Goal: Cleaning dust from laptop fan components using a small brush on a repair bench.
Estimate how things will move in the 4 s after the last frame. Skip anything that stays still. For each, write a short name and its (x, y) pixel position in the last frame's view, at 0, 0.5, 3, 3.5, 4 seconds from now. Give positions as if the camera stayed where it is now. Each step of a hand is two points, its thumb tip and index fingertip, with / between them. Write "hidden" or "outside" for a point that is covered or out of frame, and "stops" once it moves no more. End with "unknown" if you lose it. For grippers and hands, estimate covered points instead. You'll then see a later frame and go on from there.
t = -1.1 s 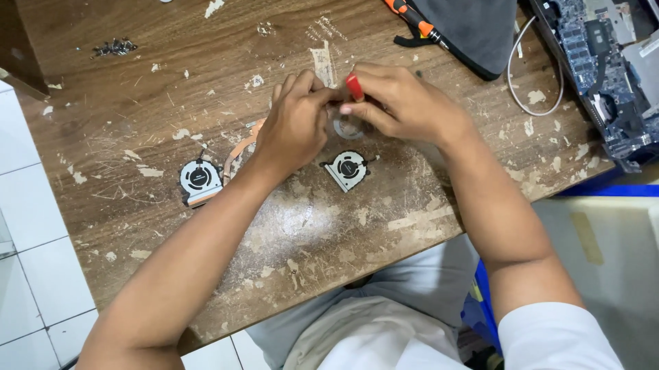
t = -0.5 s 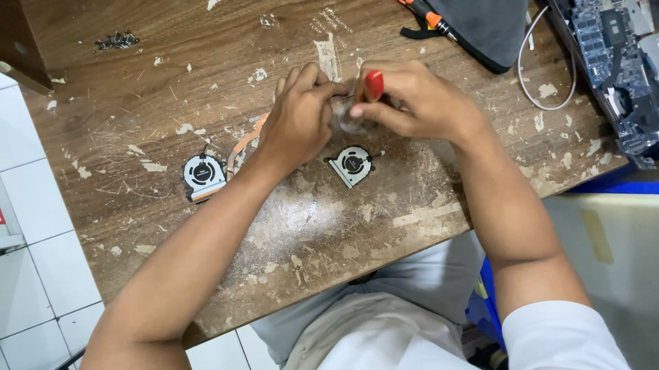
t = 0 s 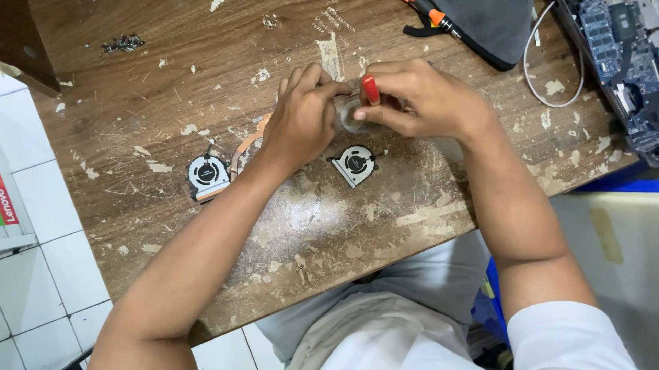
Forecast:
small brush with red-tipped wooden handle: (371, 91) (361, 84) (322, 98) (327, 99) (327, 97)
left hand: (319, 110)/(346, 91) (339, 101)/(344, 100) (353, 106)/(358, 91) (360, 110)/(362, 90) (358, 115)/(358, 90)
right hand: (354, 121)/(370, 113) (340, 114)/(352, 101) outside unknown

